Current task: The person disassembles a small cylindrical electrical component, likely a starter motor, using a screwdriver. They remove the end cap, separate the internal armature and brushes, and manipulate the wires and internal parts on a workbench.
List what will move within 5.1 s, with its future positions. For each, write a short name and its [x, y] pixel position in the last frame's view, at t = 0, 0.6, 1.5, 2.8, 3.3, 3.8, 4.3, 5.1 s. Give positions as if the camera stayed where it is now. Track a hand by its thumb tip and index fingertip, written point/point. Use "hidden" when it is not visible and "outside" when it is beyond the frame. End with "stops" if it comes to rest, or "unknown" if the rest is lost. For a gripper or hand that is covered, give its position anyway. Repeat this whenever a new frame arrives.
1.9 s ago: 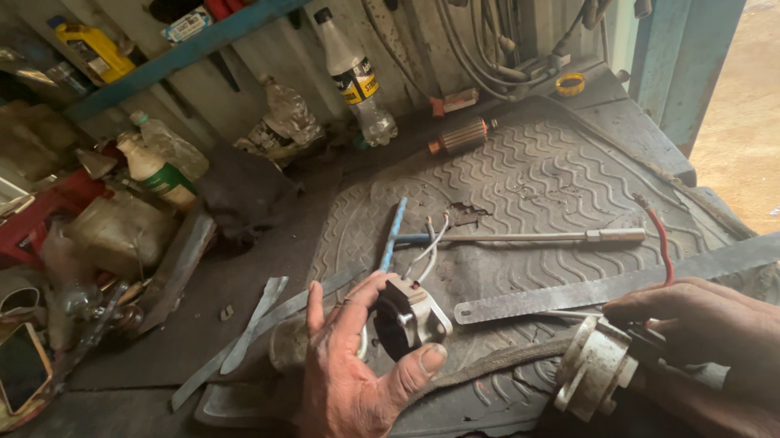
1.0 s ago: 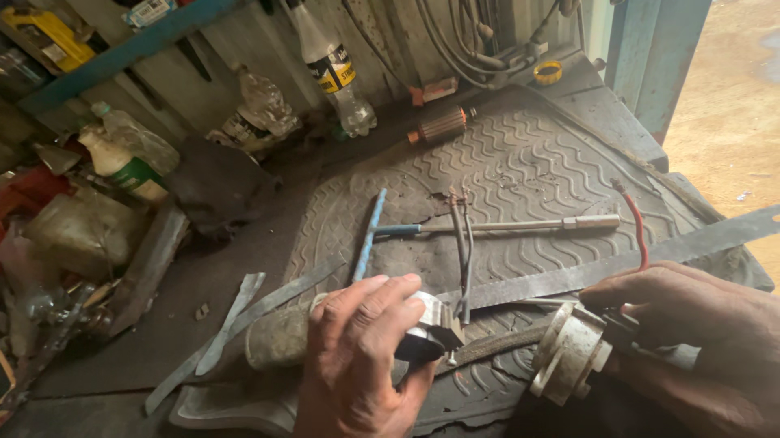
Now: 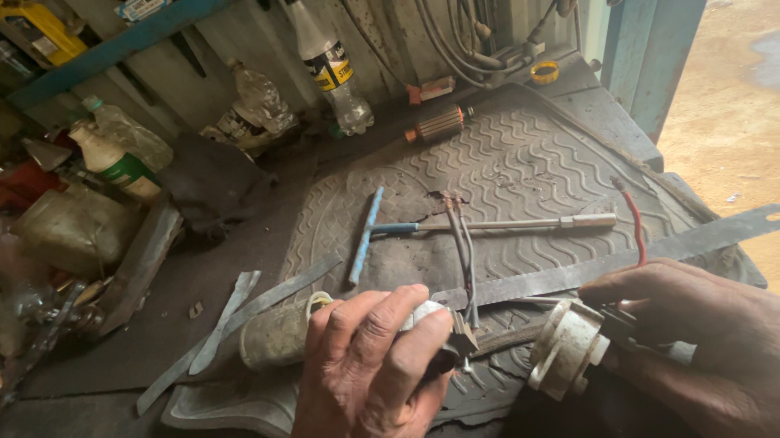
metal motor end cap with grey wires: [439, 331] [439, 347] [347, 313] stops
metal motor end cap with red wire: [570, 348] [541, 332] [541, 332] [528, 320] [522, 326] [530, 333] [525, 327] [532, 312]
left hand: [439, 360]/[444, 315] [461, 362]/[412, 307] [511, 334]/[426, 243] [583, 365]/[489, 222] [591, 385]/[515, 268] [591, 402]/[524, 276] [592, 355]/[498, 250] [549, 332]/[507, 260]
right hand: [609, 347]/[591, 292] [512, 336]/[497, 283] [583, 221]/[573, 210] [556, 355]/[522, 285] [553, 350]/[533, 306] [562, 354]/[544, 314] [558, 346]/[529, 295] [544, 347]/[524, 302]

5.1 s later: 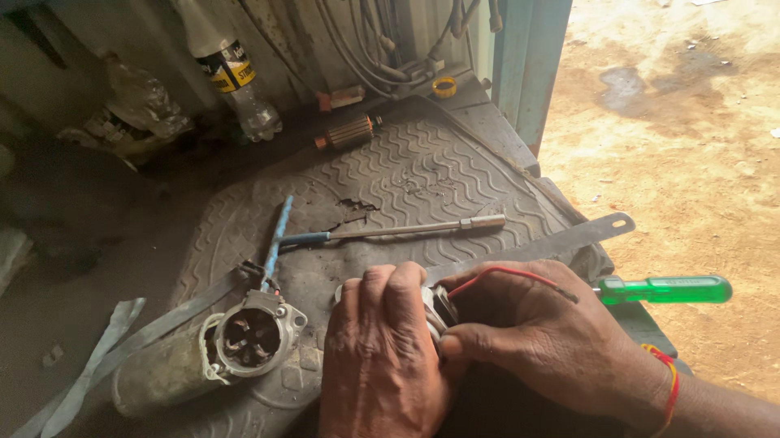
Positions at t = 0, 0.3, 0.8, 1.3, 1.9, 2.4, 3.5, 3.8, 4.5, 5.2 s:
metal motor end cap with red wire: [439, 314] [439, 315] [420, 295] [413, 307] [418, 306] [422, 316] [420, 358] [412, 357] [391, 364] [411, 364]
green-handled screwdriver: [609, 291] [609, 291] [609, 291] [609, 291] [609, 291] [609, 291] [620, 228] [456, 194] [411, 210] [451, 223]
wide steel hacksaw blade: [512, 254] [512, 254] [512, 254] [560, 264] [473, 256] stops
left hand: [456, 331]/[414, 265] [449, 330]/[423, 263] [457, 319]/[380, 238] [436, 326]/[410, 274] [446, 315]/[405, 280] [439, 323]/[404, 282] [457, 361]/[412, 306] [448, 364]/[408, 314] [430, 363]/[389, 313] [436, 386]/[395, 321]
right hand: [452, 346]/[433, 304] [450, 351]/[433, 306] [427, 325]/[428, 285] [434, 324]/[410, 259] [450, 319]/[421, 267] [451, 324]/[428, 256] [597, 254]/[574, 246] [441, 172]/[437, 160] [394, 193]/[387, 171] [453, 111]/[462, 120]

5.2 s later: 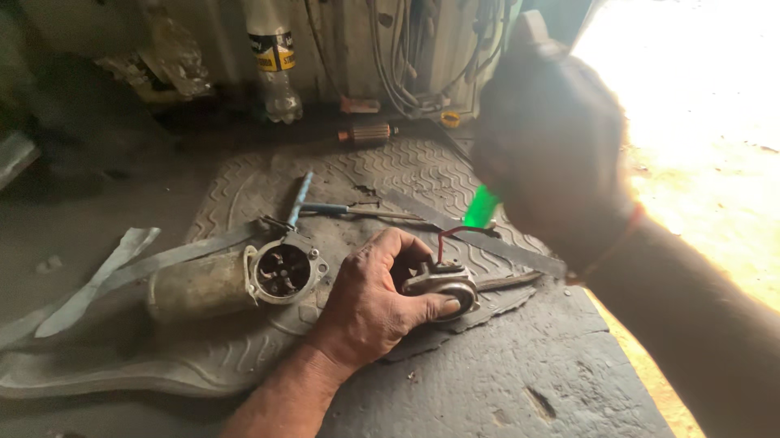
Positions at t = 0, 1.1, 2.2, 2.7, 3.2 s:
metal motor end cap with red wire: [441, 288] [451, 289] [435, 280] [422, 287] [446, 285]
green-handled screwdriver: [490, 192] [494, 218] [669, 237] [653, 315] [546, 371]
left hand: [456, 306]/[428, 262] [458, 316]/[439, 244] [430, 263]/[434, 246] [412, 234]/[429, 255] [438, 232]/[454, 254]
right hand: [505, 122]/[513, 127] [456, 210]/[445, 202] [616, 236]/[607, 236] [598, 339]/[584, 319] [557, 356]/[561, 358]

